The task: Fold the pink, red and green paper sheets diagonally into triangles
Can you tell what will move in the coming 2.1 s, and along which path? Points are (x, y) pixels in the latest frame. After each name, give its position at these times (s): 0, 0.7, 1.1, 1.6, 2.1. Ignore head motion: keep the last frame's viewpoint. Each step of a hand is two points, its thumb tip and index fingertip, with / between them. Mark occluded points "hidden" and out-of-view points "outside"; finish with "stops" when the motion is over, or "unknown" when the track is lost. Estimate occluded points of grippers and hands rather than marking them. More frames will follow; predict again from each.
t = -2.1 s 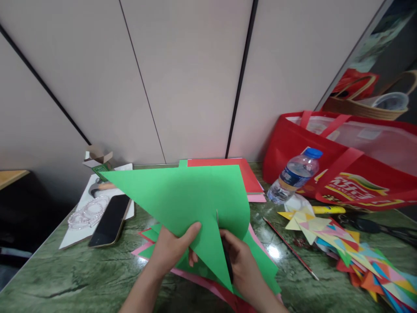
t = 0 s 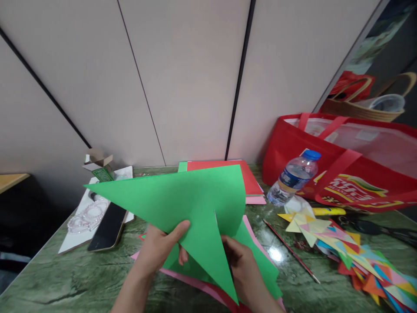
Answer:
green paper sheet with diagonal fold: (194, 205) (198, 208) (198, 208) (198, 208) (202, 211)
left hand: (190, 223)/(185, 242) (196, 228)/(193, 248) (196, 228)/(193, 244) (199, 227)/(194, 241) (202, 230)/(198, 244)
right hand: (206, 260)/(204, 246) (208, 254)/(208, 239) (207, 255)/(207, 243) (210, 250)/(207, 244) (209, 252)/(209, 236)

